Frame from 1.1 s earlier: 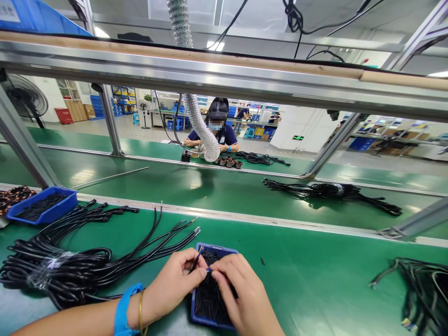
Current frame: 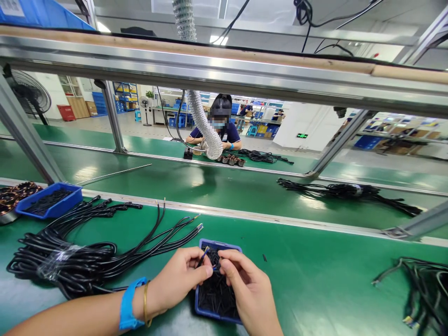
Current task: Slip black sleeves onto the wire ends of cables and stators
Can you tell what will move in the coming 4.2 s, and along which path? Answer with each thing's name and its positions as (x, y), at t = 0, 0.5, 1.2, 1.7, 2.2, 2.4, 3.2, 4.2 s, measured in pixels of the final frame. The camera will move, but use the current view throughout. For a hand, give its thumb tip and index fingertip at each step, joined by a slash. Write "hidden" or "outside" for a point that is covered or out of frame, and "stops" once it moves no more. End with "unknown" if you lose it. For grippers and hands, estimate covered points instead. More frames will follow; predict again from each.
small black sleeve: (220, 259) (221, 255) (222, 262) (251, 243) (217, 266) (217, 266) (215, 263) (219, 261)
right hand: (222, 260)/(218, 257) (223, 257)/(219, 254) (225, 260)/(220, 259) (252, 243)/(249, 243) (219, 263)/(216, 264) (220, 264)/(216, 266) (218, 262)/(215, 263) (221, 260)/(218, 261)

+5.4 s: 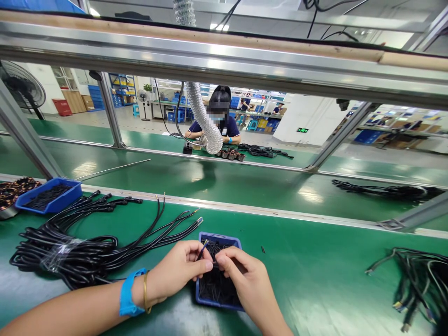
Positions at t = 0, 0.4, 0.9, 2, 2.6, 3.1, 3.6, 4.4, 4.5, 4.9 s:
black cable with stripped wire ends: (200, 254) (198, 253) (187, 291) stops
left hand: (220, 267)/(210, 266) (206, 268)/(204, 256) (209, 272)/(202, 263) (214, 257)/(206, 264) (214, 260)/(207, 265) (218, 264)/(208, 268) (218, 259)/(207, 266) stops
right hand: (215, 255)/(213, 266) (216, 263)/(211, 265) (214, 332)/(211, 333) (222, 254)/(218, 265) (227, 256)/(222, 262) (225, 259)/(219, 266) (225, 253)/(221, 258) (225, 256)/(220, 261) (227, 255)/(223, 260) (224, 257)/(220, 262)

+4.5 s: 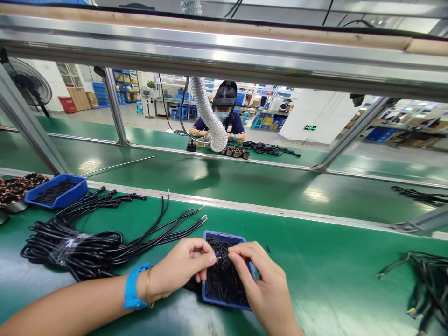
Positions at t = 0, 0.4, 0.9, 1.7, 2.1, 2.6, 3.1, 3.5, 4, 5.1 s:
black cable with stripped wire ends: (209, 256) (208, 256) (208, 257) (210, 264) (210, 264) (212, 270) (187, 295) stops
black cable with purple and yellow wire ends: hidden hidden hidden hidden hidden hidden hidden hidden (188, 222) (208, 259)
small black sleeve: (227, 252) (223, 255) (222, 256) (226, 250) (220, 256) (216, 270) hidden hidden hidden hidden
left hand: (224, 258)/(213, 263) (224, 257)/(213, 262) (224, 259)/(213, 263) (224, 267)/(214, 269) (222, 267)/(216, 268) (217, 279)/(211, 257) (169, 235)/(174, 234) (173, 229)/(178, 221) (176, 229)/(177, 227) (219, 275)/(209, 259)
right hand: (233, 254)/(228, 259) (229, 256)/(225, 261) (229, 258)/(224, 262) (232, 253)/(226, 252) (225, 257)/(220, 254) (222, 267)/(217, 273) unknown

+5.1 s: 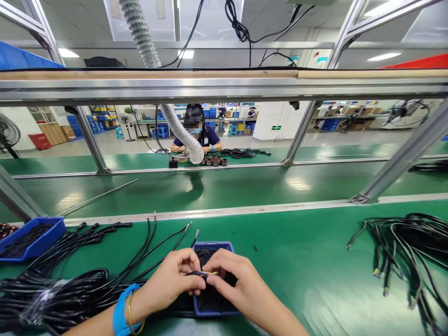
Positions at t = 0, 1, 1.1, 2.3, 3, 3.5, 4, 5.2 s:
black cable with purple and yellow wire ends: (197, 273) (194, 267) (189, 260) (195, 269) stops
left hand: (209, 287)/(199, 274) (210, 273)/(195, 268) (205, 263)/(197, 264) (210, 272)/(200, 271) (208, 270)/(200, 270) (209, 272)/(200, 271) (209, 272)/(199, 272) (212, 273)/(200, 275)
right hand: (210, 277)/(199, 275) (214, 253)/(213, 268) (216, 253)/(213, 257) (218, 260)/(214, 266) (210, 264)/(207, 273) (214, 258)/(211, 260) (211, 262)/(208, 262) (218, 262)/(204, 261)

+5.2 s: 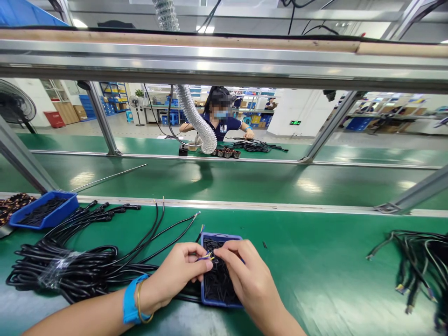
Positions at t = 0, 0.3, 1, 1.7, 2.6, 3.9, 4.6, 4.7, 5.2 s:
black cable with purple and yellow wire ends: (203, 258) (202, 258) (199, 263) (202, 247) (204, 254) (206, 253) (206, 257) stops
small black sleeve: (214, 254) (210, 256) (211, 263) hidden hidden hidden hidden hidden hidden
small black sleeve: hidden hidden hidden hidden (223, 249) (254, 237) (224, 249) stops
left hand: (221, 265)/(207, 264) (213, 269)/(203, 259) (210, 271)/(192, 261) (210, 252)/(207, 253) (210, 260)/(207, 263) (213, 260)/(207, 258) (215, 262)/(209, 263) (214, 263)/(209, 263) (213, 266)/(210, 266)
right hand: (229, 254)/(213, 252) (224, 257)/(207, 253) (216, 262)/(212, 263) (218, 263)/(212, 256) (228, 249)/(223, 258) (254, 236)/(252, 241) (225, 249)/(223, 258) stops

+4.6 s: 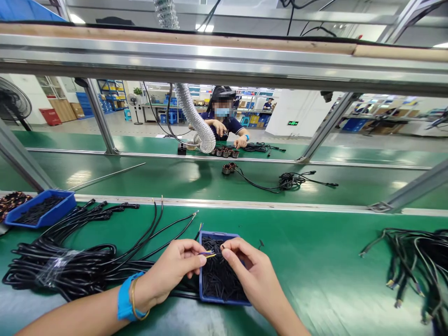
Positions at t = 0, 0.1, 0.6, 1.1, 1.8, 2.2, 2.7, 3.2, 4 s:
small black sleeve: (222, 247) (223, 247) (222, 249) (220, 256) (213, 258) (221, 246) (214, 254) hidden hidden
right hand: (223, 247)/(222, 255) (223, 247)/(222, 256) (222, 249)/(221, 258) (224, 254)/(221, 261) (216, 258)/(214, 260) (223, 248)/(220, 248) (221, 252)/(214, 257) (233, 252)/(218, 249) (225, 249)/(218, 247)

